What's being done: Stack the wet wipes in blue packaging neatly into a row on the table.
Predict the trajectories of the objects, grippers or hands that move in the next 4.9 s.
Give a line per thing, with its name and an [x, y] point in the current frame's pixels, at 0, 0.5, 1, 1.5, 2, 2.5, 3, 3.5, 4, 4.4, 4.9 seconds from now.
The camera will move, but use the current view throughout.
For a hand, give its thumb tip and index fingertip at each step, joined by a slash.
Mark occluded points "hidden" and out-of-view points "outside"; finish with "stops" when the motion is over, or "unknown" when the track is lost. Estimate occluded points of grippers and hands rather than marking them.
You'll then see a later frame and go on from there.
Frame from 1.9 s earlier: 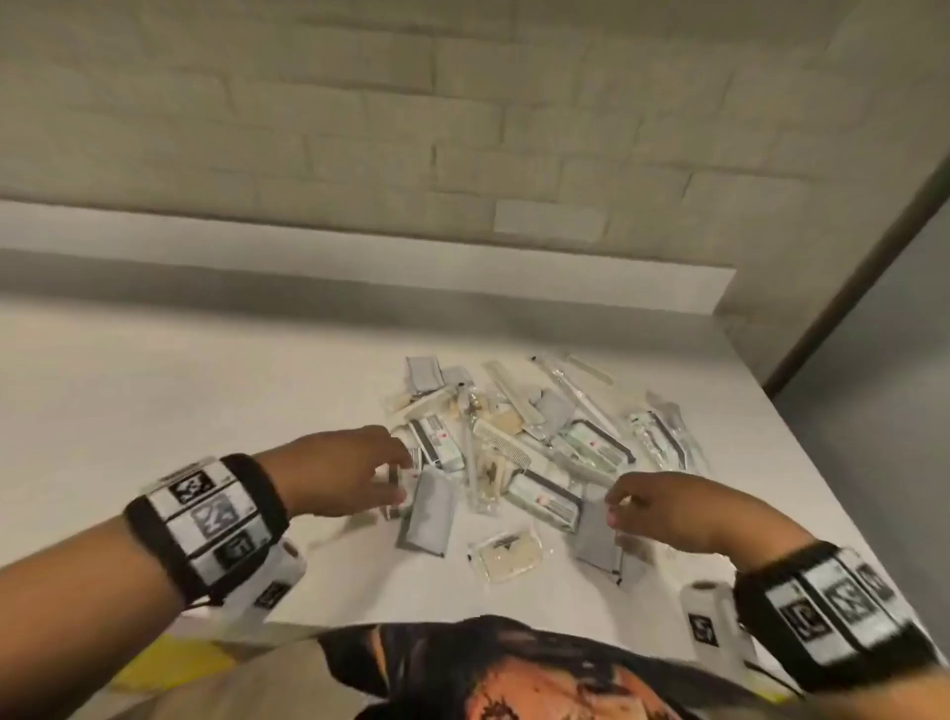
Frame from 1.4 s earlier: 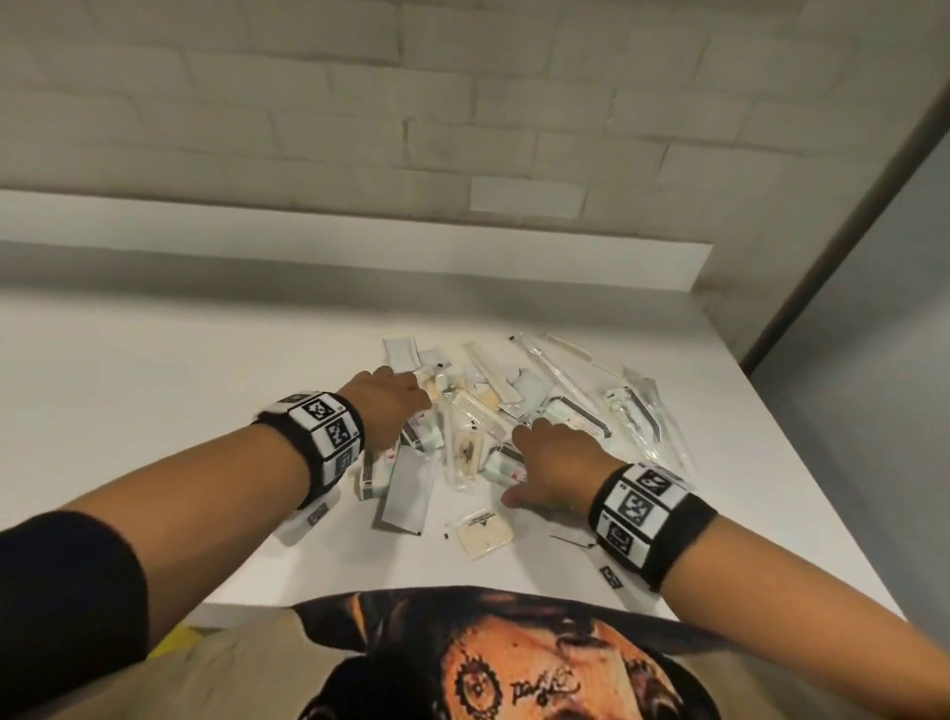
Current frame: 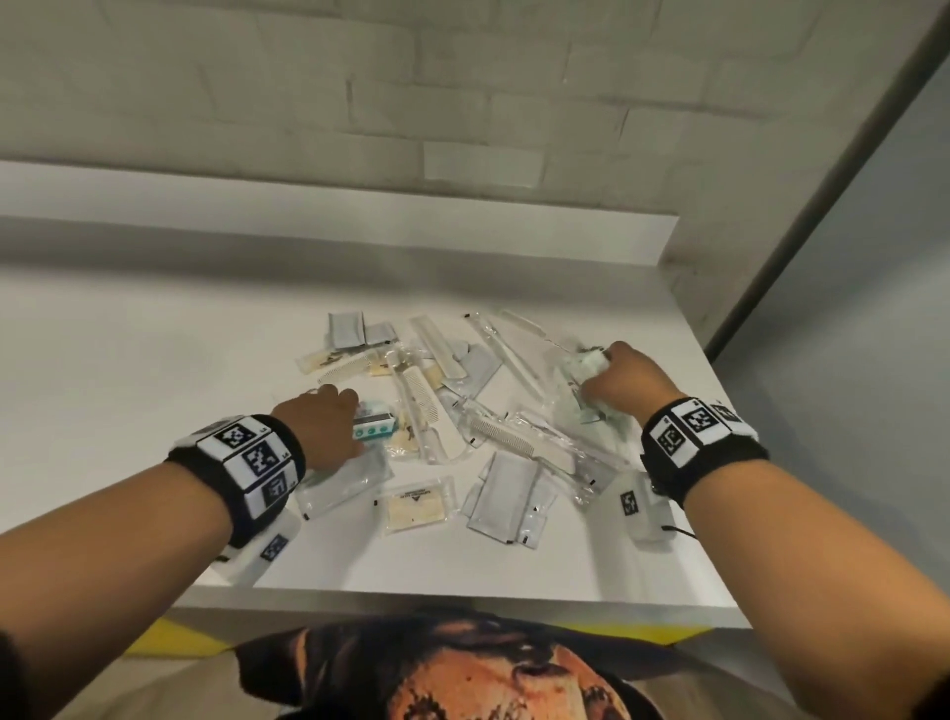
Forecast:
blue wet wipes pack: [373, 423] [273, 389] [184, 395] [154, 386] [154, 403] [155, 423] stops
blue wet wipes pack: hidden hidden [230, 390] [261, 392] [236, 358] [203, 391] [199, 399] stops
blue wet wipes pack: hidden hidden hidden hidden hidden hidden [334, 335] [254, 372] [230, 373] [235, 376] [239, 377]
blue wet wipes pack: hidden hidden hidden hidden hidden hidden [321, 378] [314, 368] [307, 358] [223, 325] [176, 330]
left hand: [374, 438]/[353, 401] [271, 412]/[275, 369] [187, 423]/[208, 369] [166, 360]/[150, 376] [155, 388]/[178, 386] [169, 402]/[176, 376] [197, 386]/[211, 381] [189, 386]/[173, 360] [193, 378]/[208, 349] [194, 381]/[213, 354] [195, 376]/[207, 339]
right hand: [587, 388]/[603, 366] [470, 377]/[476, 326] [251, 399]/[250, 322] [280, 360]/[275, 370] [239, 366]/[238, 346] [212, 386]/[218, 358] [305, 357]/[320, 320] [235, 357]/[256, 344] [315, 365]/[330, 327] [261, 336]/[268, 332] [269, 308]/[261, 312]

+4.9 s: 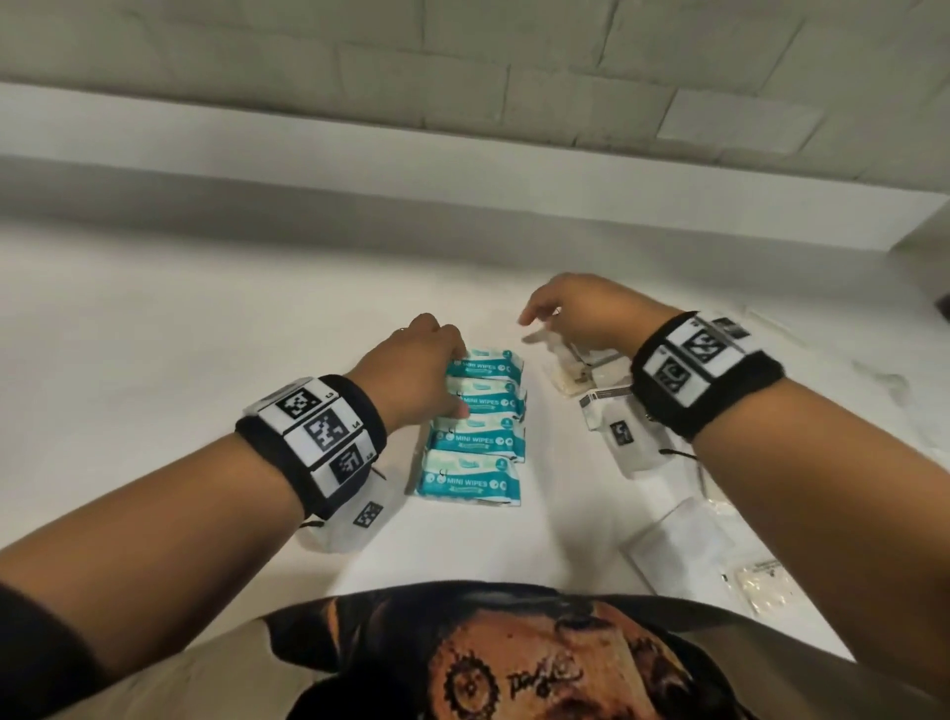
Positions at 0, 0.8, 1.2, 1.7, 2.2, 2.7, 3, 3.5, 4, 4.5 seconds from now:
blue wet wipes pack: [469, 481] [469, 481] [469, 481] [469, 481] [469, 481] [491, 487] [491, 407] [490, 283] [480, 286] [480, 286]
blue wet wipes pack: [478, 439] [478, 439] [478, 439] [478, 439] [478, 439] [501, 444] [500, 375] [495, 266] [485, 263] [485, 263]
blue wet wipes pack: [487, 399] [487, 399] [487, 399] [487, 399] [487, 399] [506, 403] [502, 342] [493, 240] [483, 232] [483, 232]
blue wet wipes pack: [487, 365] [504, 371] [500, 369] [493, 369] [493, 369] [493, 369] [478, 299] [481, 209] [484, 223] [484, 223]
blue wet wipes pack: [606, 404] [611, 437] [575, 426] [499, 323] [489, 337] [480, 337] [477, 285] [478, 200] stops
left hand: [471, 410]/[465, 357] [479, 403]/[481, 363] [478, 402]/[481, 363] [477, 403]/[481, 364] [478, 402]/[482, 363] [475, 504]/[507, 387] [479, 418]/[505, 323] [479, 281]/[504, 248] [452, 154]/[469, 185] [453, 158]/[487, 207]
right hand: [543, 322]/[522, 323] [593, 442]/[604, 417] [558, 430]/[550, 375] [512, 335]/[500, 299] [516, 345]/[489, 323] [508, 368]/[494, 337] [508, 310]/[488, 296] [498, 227]/[493, 203] [538, 184]/[530, 190] [526, 187]/[512, 194]

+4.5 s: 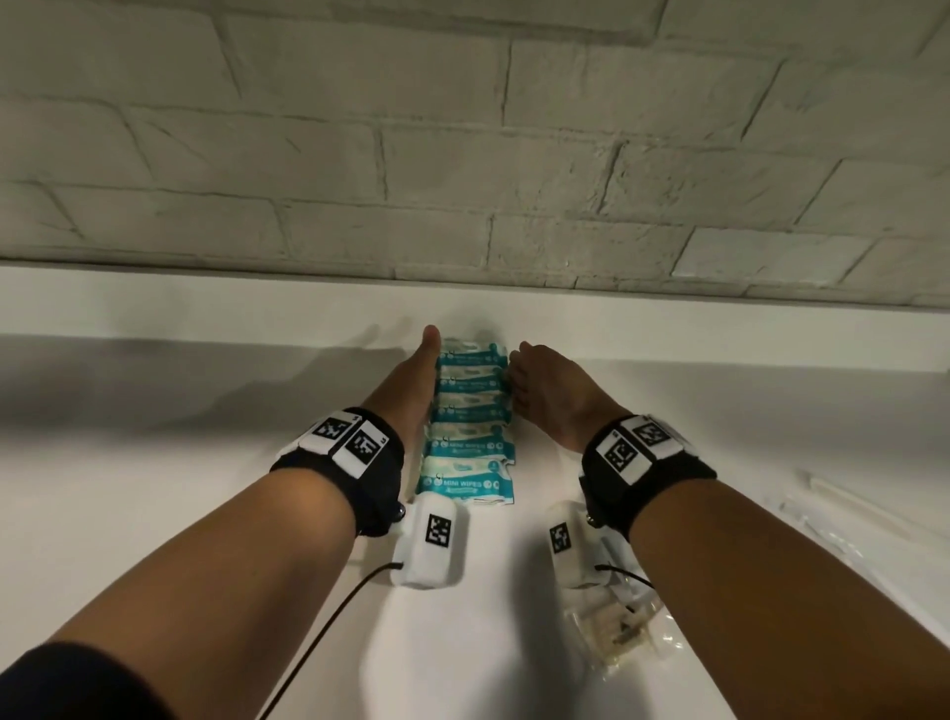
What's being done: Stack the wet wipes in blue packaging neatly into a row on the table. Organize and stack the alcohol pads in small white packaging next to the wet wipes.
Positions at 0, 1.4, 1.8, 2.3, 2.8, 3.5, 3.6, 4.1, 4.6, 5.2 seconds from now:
bunch of white alcohol pad packets: [621, 543] [621, 543] [621, 543] [621, 543] [674, 637] [579, 576] [575, 578] [646, 597] outside outside
white alcohol pad packet: hidden hidden hidden hidden hidden [860, 630] [857, 624] [862, 654] outside outside
left hand: [430, 323]/[475, 367] [406, 346]/[454, 369] [419, 327]/[466, 370] [546, 395]/[519, 371] [690, 685]/[674, 625] [640, 614]/[588, 614] [640, 609]/[588, 607] [695, 681]/[619, 611] outside outside
right hand: [522, 348]/[505, 364] [483, 422]/[490, 372] [515, 391]/[520, 362] [743, 600]/[677, 538] outside [929, 651]/[850, 607] [898, 657]/[848, 594] [903, 699]/[841, 611] outside outside

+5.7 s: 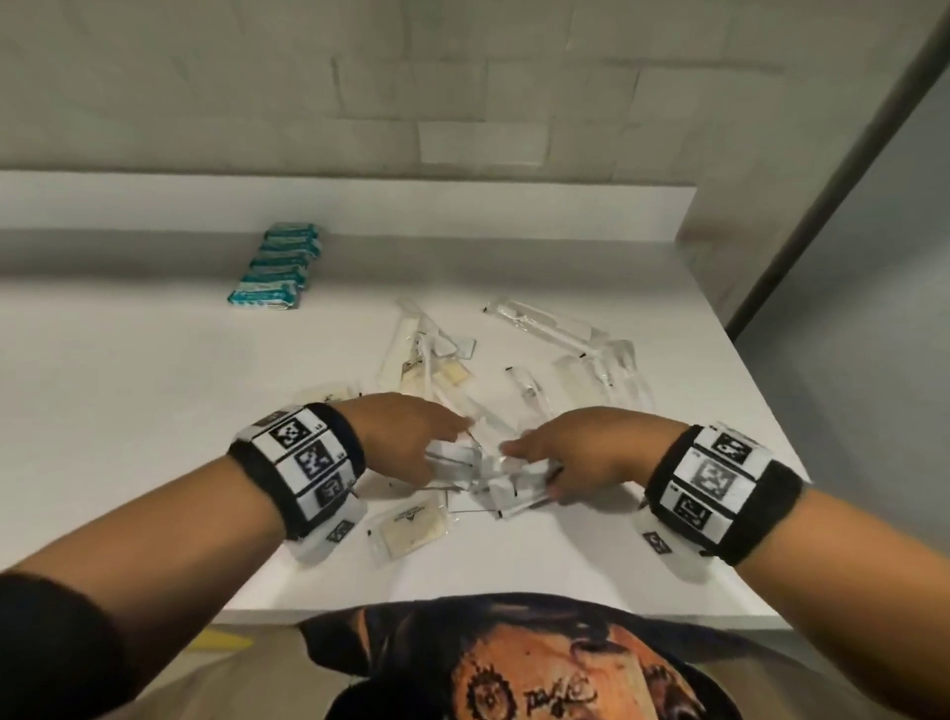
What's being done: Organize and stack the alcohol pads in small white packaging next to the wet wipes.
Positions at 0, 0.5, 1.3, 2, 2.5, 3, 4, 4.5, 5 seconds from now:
bunch of white alcohol pad packets: [454, 462] [364, 401] [391, 313] [373, 286] [378, 278] [368, 265] [368, 275] [359, 266] [353, 250]
white alcohol pad packet: [522, 481] [483, 490] [464, 326] [418, 271] [418, 305] [422, 288] [458, 298] [417, 311] [445, 294]
left hand: [438, 474]/[463, 426] [367, 423]/[346, 405] [396, 314]/[384, 299] [380, 285]/[410, 291] [394, 308]/[407, 278] [385, 277]/[394, 251] [380, 282]/[380, 255] [376, 270]/[383, 256] [359, 256]/[362, 234]
right hand: [554, 489]/[501, 442] [513, 494]/[466, 463] [460, 327]/[464, 314] [433, 296]/[379, 281] [405, 306]/[412, 222] [410, 274]/[458, 278] [461, 300]/[433, 287] [400, 310]/[392, 291] [432, 263]/[431, 256]

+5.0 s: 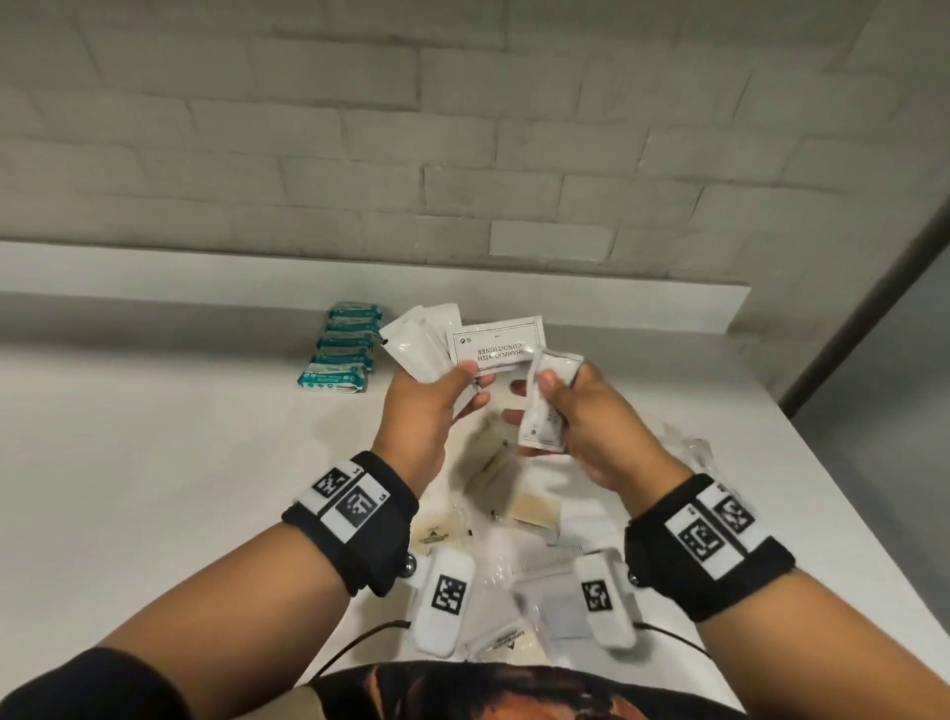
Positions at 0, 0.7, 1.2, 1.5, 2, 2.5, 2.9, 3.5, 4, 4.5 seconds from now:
bunch of white alcohol pad packets: [453, 350] [490, 387] [475, 390] [479, 391] [473, 386] [466, 382] [480, 376] [554, 373] [570, 395] [500, 390]
white alcohol pad packet: [549, 401] [531, 408] [551, 399] [562, 393] [583, 384] [565, 419] hidden hidden hidden hidden
left hand: [472, 363]/[473, 340] [502, 379]/[504, 362] [472, 354]/[493, 365] [485, 380]/[494, 373] [486, 406]/[484, 382] [487, 409]/[488, 377] [497, 407]/[500, 385] [441, 345]/[484, 374] [478, 415]/[469, 388] [464, 341]/[494, 348]
right hand: [540, 370]/[533, 360] [501, 400]/[507, 371] [540, 394]/[506, 394] [555, 388]/[525, 394] [564, 377]/[566, 368] [538, 396]/[538, 379] [514, 428]/[514, 395] [537, 367]/[540, 340] [543, 388]/[549, 365] [486, 357]/[482, 355]

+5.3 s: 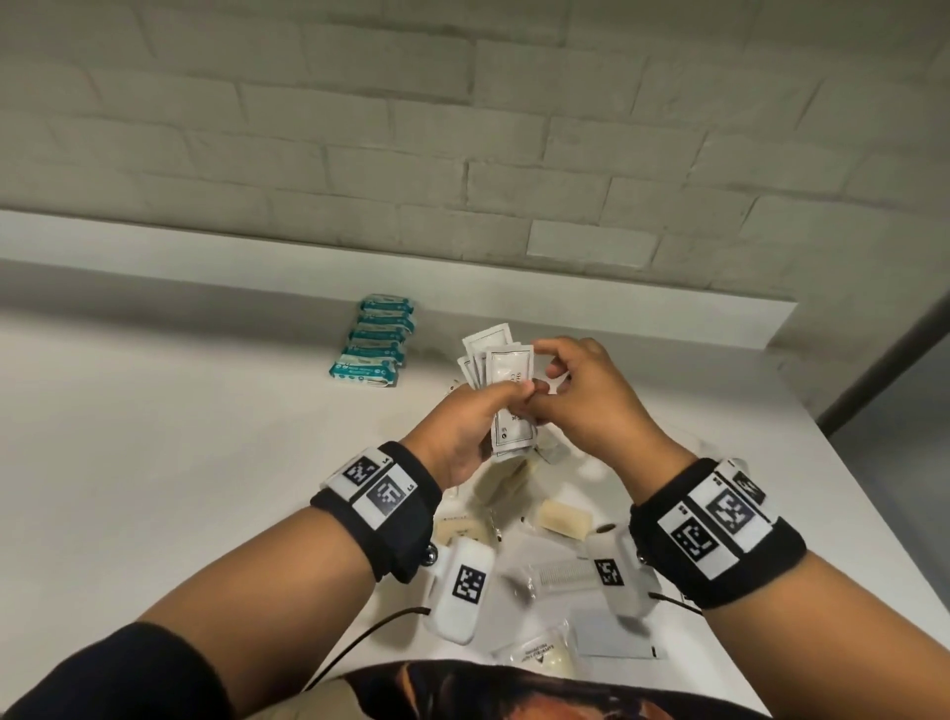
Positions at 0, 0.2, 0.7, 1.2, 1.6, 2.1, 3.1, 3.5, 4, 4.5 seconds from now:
bunch of white alcohol pad packets: [502, 389] [498, 391] [515, 405] [522, 428] [489, 384] [492, 389] [483, 345] [476, 314] stops
left hand: [530, 385]/[547, 384] [529, 344]/[545, 377] [536, 377]/[556, 386] [553, 395]/[567, 399] [503, 361]/[515, 326] [473, 361]/[473, 364] [461, 341]/[463, 317] [452, 320]/[449, 301] [445, 302]/[445, 311] [453, 295]/[446, 306]
right hand: [516, 398]/[522, 343] [489, 464]/[531, 304] [498, 479]/[534, 297] [512, 476]/[499, 325] [509, 388]/[500, 393] [502, 389]/[504, 386] [499, 349]/[500, 338] [488, 315]/[477, 300] [516, 318]/[515, 314] [519, 336]/[511, 324]

